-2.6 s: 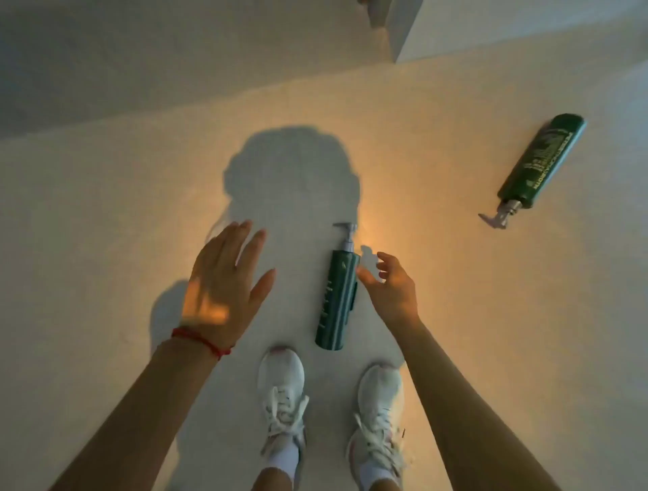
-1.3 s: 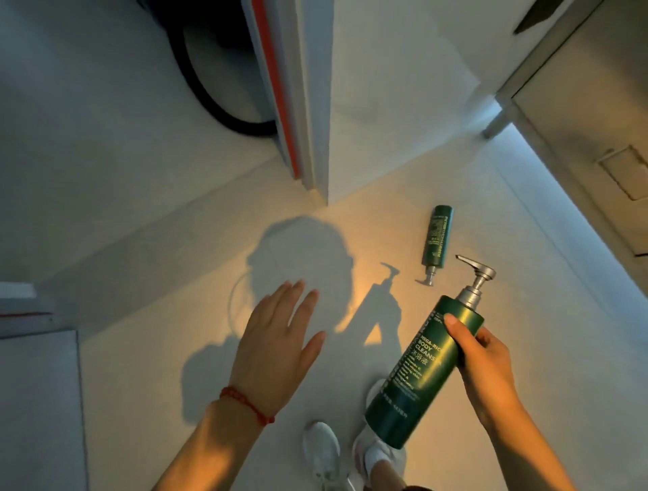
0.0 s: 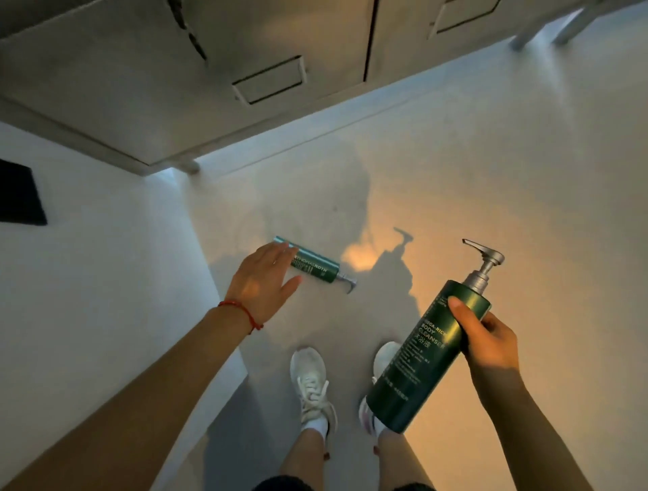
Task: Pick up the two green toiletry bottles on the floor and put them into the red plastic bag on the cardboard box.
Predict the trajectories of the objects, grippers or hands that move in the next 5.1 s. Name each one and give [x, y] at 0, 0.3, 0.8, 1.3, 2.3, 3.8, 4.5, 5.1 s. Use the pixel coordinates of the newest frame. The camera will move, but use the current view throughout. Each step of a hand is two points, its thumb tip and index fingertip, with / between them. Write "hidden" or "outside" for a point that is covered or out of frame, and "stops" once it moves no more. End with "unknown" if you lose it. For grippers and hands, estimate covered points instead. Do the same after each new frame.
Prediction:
green body cleanser pump bottle: [431, 351] [398, 345] [380, 345] [386, 340] [446, 346] hidden hidden hidden
green hand wash pump bottle: [312, 264] [312, 264] [304, 268] [317, 281] [382, 296] hidden hidden hidden
left hand: [299, 275]/[289, 250] [317, 267]/[317, 246] [309, 274]/[306, 257] [328, 277]/[314, 265] [394, 292]/[388, 280] unknown
right hand: [446, 300]/[448, 305] [408, 308]/[409, 308] [388, 314]/[390, 315] [393, 310]/[396, 310] [465, 300]/[462, 302] unknown

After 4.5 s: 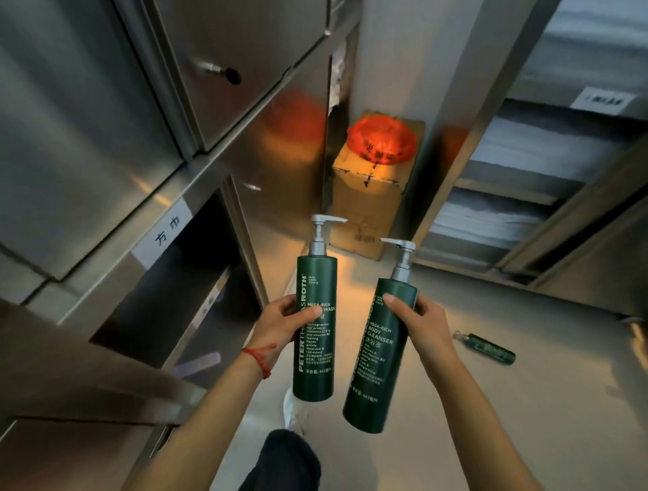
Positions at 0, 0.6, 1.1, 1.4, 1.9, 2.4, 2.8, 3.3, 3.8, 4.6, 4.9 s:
green body cleanser pump bottle: [382, 349] [386, 204] [415, 139] [417, 117] [412, 101] [404, 113] [403, 120] stops
green hand wash pump bottle: [315, 323] [343, 191] [370, 132] [377, 116] [380, 102] [382, 114] [382, 123] [382, 121] stops
left hand: [326, 310]/[318, 298] [350, 172]/[348, 166] [382, 108]/[374, 113] [386, 101]/[381, 96] [388, 93]/[382, 85] [387, 110]/[382, 100] [386, 122]/[380, 112] [388, 119]/[382, 110] [390, 108]/[385, 99] [389, 107]/[381, 99] [383, 111]/[378, 102]
right hand: [383, 295]/[387, 294] [393, 160]/[396, 159] [419, 104]/[422, 105] [419, 87]/[424, 86] [411, 80]/[421, 76] [400, 102]/[412, 95] [397, 111]/[410, 103] stops

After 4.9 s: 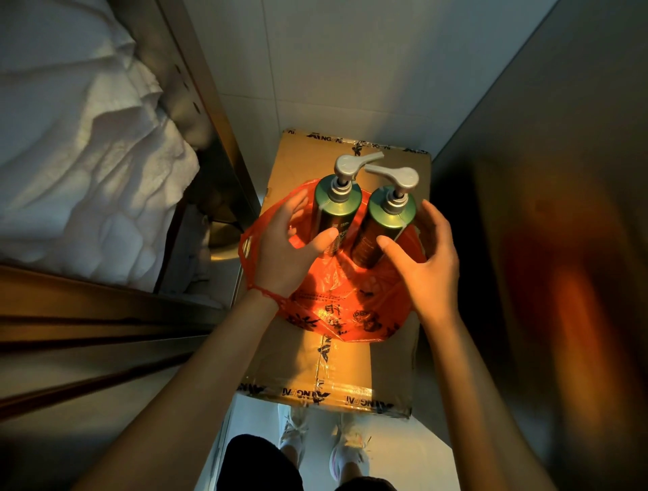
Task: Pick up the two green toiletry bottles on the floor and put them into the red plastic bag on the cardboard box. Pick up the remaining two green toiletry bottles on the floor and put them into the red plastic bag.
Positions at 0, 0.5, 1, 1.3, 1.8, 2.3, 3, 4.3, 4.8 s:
left hand: [332, 232]/[311, 190] [331, 331]/[299, 277] outside/[326, 452] outside outside outside outside outside outside
right hand: [380, 240]/[420, 199] [408, 329]/[435, 287] outside/[520, 482] outside outside unknown

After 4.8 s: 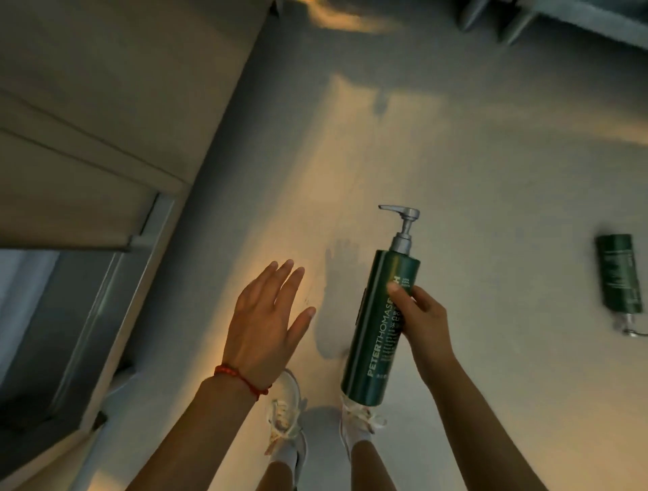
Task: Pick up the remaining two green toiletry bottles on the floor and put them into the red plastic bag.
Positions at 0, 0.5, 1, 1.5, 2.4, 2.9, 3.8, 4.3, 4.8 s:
green toiletry pump bottle: [382, 323] outside outside outside outside outside hidden hidden hidden
green hand wash pump bottle: [619, 275] [619, 275] [619, 275] [619, 275] [618, 282] [630, 293] outside hidden hidden
left hand: [313, 300]/[298, 275] outside/[580, 231] outside outside [640, 307]/[647, 300] outside unknown
right hand: [386, 287]/[382, 285] outside/[642, 341] outside outside outside outside unknown

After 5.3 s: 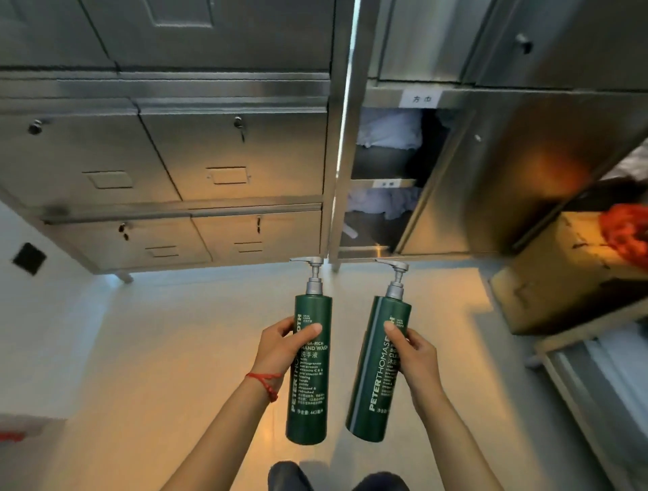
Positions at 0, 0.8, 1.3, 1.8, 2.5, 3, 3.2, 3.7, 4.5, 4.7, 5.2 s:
green toiletry pump bottle: [379, 363] [571, 280] [618, 200] outside outside outside outside outside outside stops
green hand wash pump bottle: [310, 364] [502, 271] [562, 198] [632, 165] outside outside outside outside outside outside outside
left hand: [321, 329]/[318, 320] [496, 263]/[489, 259] [557, 211]/[552, 206] [621, 190]/[620, 186] outside outside outside outside outside stops
right hand: [382, 325]/[380, 328] [548, 275]/[542, 276] [597, 224]/[594, 227] outside outside outside outside outside outside outside outside

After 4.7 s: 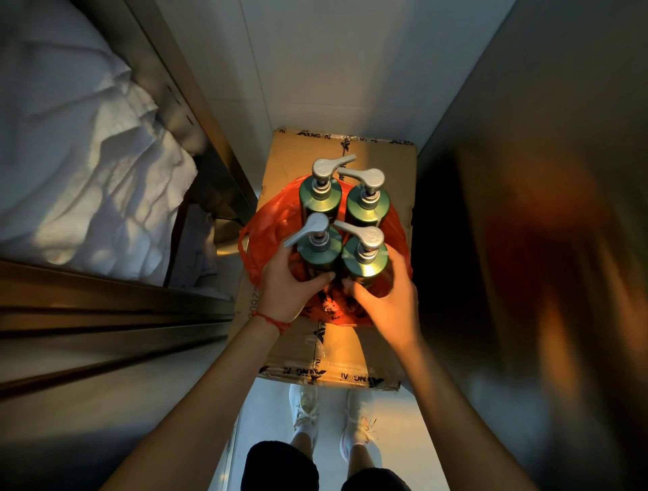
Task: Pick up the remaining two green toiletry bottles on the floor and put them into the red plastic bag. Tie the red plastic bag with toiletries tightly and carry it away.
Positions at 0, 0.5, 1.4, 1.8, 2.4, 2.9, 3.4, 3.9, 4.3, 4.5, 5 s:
green toiletry pump bottle: [362, 263] [357, 269] [330, 255] stops
green hand wash pump bottle: [320, 253] [313, 258] [288, 244] [288, 244] [288, 244] hidden hidden hidden hidden hidden hidden
red plastic bag: [324, 254] [324, 254] [324, 255] [330, 255] [336, 246] [342, 245] [340, 238] [341, 244] [330, 238] [326, 235] [319, 239]
left hand: [332, 273]/[309, 233] [332, 278]/[308, 237] [244, 246]/[246, 252] [249, 238]/[249, 233] [245, 141]/[250, 130] [282, 148]/[281, 119] [367, 124]/[378, 82] [383, 156]/[394, 155] [367, 133]/[379, 139] [342, 123]/[353, 128] [335, 137]/[346, 135]
right hand: [343, 283]/[372, 242] [346, 285]/[375, 243] [396, 263]/[405, 257] [409, 258]/[409, 255] [449, 156]/[440, 156] [432, 155]/[430, 135] [370, 139]/[365, 129] [383, 110]/[371, 109] [369, 145]/[375, 127] [364, 148]/[367, 144] [316, 174]/[324, 160]

